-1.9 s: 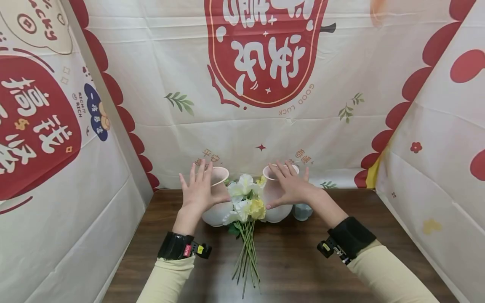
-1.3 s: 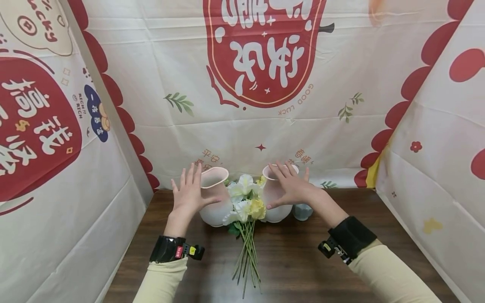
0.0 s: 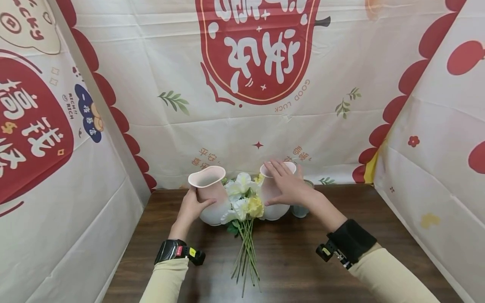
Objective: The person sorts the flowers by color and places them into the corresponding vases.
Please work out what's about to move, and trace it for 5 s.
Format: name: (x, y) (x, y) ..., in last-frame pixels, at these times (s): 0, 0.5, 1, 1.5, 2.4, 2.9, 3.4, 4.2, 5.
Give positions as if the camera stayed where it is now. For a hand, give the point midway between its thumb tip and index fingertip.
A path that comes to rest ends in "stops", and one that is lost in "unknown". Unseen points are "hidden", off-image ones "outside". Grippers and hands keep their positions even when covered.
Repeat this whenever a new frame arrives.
right hand: (272, 182) (265, 181) (258, 199) (261, 213) (263, 228) (257, 233) (259, 229) stops

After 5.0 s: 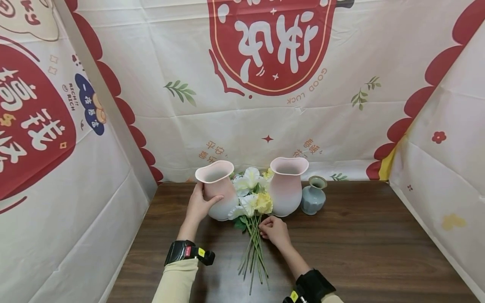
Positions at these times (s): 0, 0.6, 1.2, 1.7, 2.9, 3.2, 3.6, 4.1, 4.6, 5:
yellow artificial flowers: (264, 203) (264, 203) (263, 199) (259, 195) stops
right hand: (268, 226) (263, 223) (264, 225) (262, 219) (264, 217) stops

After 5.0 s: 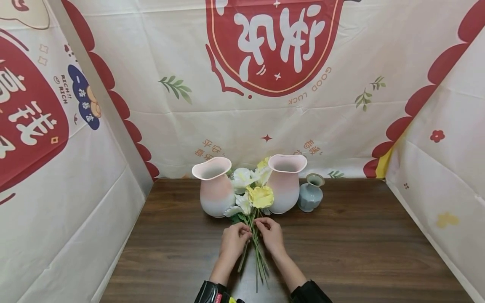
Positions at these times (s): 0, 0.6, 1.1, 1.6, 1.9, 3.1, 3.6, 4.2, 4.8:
white artificial flower: (242, 178) (241, 168) (239, 158) (239, 151) (237, 144) (180, 65) (213, 148) (210, 144) (210, 144)

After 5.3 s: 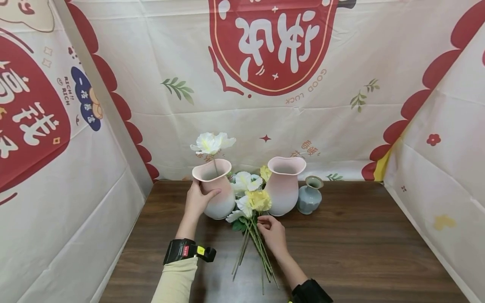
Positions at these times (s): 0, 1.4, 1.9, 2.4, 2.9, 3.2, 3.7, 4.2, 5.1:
white artificial flower: (242, 207) (247, 186) (248, 167) (246, 142) (239, 123) (233, 116) (222, 108) (211, 120) (209, 171)
right hand: (266, 221) (260, 212) (259, 191) (254, 169) (247, 146) (240, 138) (233, 129) (229, 139) (248, 166)

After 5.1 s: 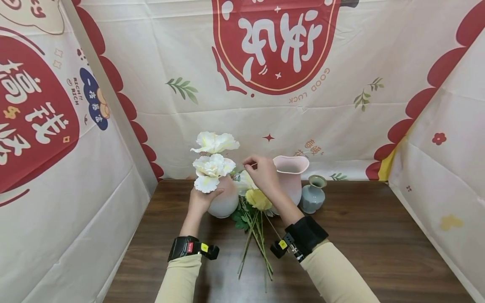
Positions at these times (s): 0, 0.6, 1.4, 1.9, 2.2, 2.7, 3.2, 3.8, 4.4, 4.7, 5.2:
yellow artificial flowers: (258, 199) (258, 199) (258, 199) (258, 199) (258, 199) (258, 199) (257, 196) (255, 190) (257, 188) (256, 186) (252, 182)
right hand: (251, 164) (258, 186) (263, 216) (271, 222) (272, 222) (270, 223) (269, 223) (268, 221) (269, 221) (268, 220) (267, 217)

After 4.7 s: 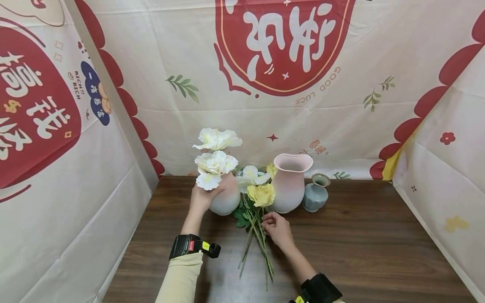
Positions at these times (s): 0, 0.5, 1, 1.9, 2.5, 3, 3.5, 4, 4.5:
yellow artificial flowers: (261, 195) (259, 193) (260, 193) (265, 205) (270, 192) (267, 186) (269, 179) (275, 171) (280, 154)
right hand: (271, 222) (270, 219) (270, 215) (275, 211) (277, 207) (276, 202) (273, 197) (281, 187) (284, 173)

